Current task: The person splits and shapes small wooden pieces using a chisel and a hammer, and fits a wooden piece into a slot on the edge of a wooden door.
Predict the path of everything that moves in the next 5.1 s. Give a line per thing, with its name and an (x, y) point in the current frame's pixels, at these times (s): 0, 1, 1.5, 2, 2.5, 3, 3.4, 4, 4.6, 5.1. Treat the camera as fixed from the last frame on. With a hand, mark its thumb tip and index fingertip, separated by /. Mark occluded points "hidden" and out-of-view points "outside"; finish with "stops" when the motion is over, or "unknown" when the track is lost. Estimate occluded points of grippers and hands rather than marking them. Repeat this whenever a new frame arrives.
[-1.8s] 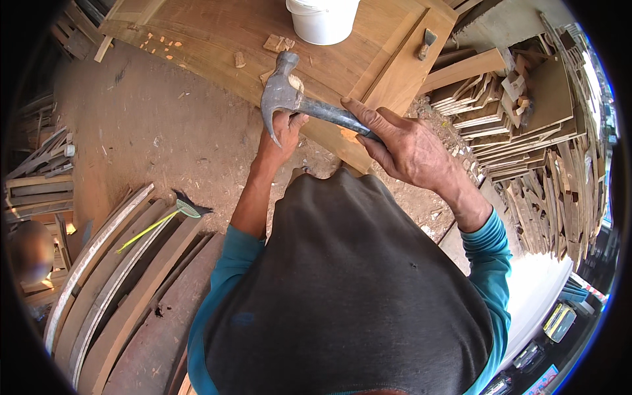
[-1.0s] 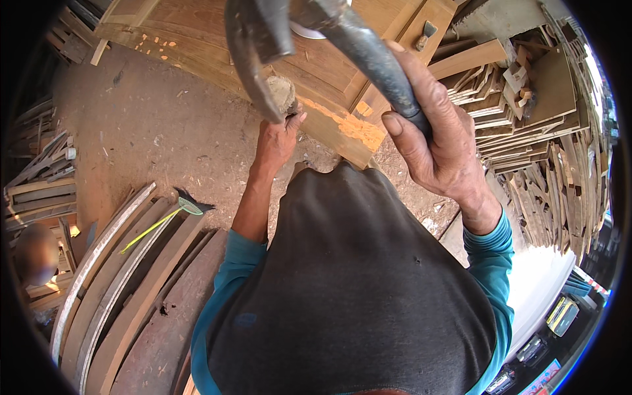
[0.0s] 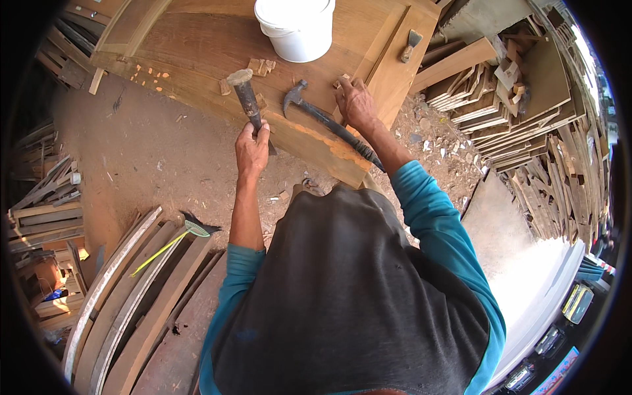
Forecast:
chisel with mushroomed wooden handle: (253, 111) (266, 99) (268, 111) stops
small thin wooden wedge: (343, 80) (424, 81) (445, 75) (430, 42) (428, 28) (426, 27) (427, 26) (422, 27) (429, 27) (427, 29)
left hand: (265, 124)/(263, 123) (314, 107)/(299, 97) (378, 60)/(367, 52) (349, 35)/(337, 30) stops
right hand: (333, 94)/(339, 83) (425, 92)/(423, 83) (444, 82)/(443, 80) (432, 45)/(431, 46) (431, 33)/(432, 31) (430, 35)/(431, 32) (431, 28)/(427, 29) (424, 30)/(423, 34) (431, 32)/(429, 26) (430, 35)/(428, 30)

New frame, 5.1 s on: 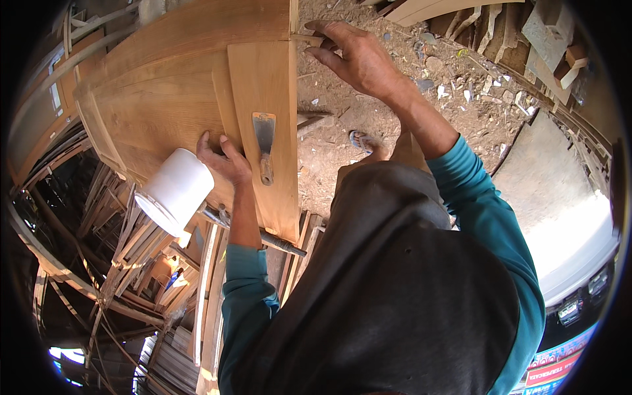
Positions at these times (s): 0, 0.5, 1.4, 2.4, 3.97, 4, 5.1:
chisel with mushroomed wooden handle: (221, 219) (221, 219) (221, 219) (221, 219) (245, 287) stops
small thin wooden wedge: (305, 39) (303, 34) (335, 107) (292, 251) (277, 246) stops
left hand: (223, 137)/(206, 135) (224, 133)/(207, 130) (224, 147)/(206, 140) (292, 255)/(289, 252) (281, 246)/(276, 246) stops
right hand: (314, 55)/(311, 31) (315, 47)/(315, 31) (341, 123)/(350, 131) (247, 227)/(234, 224) (250, 277)/(242, 276) stops

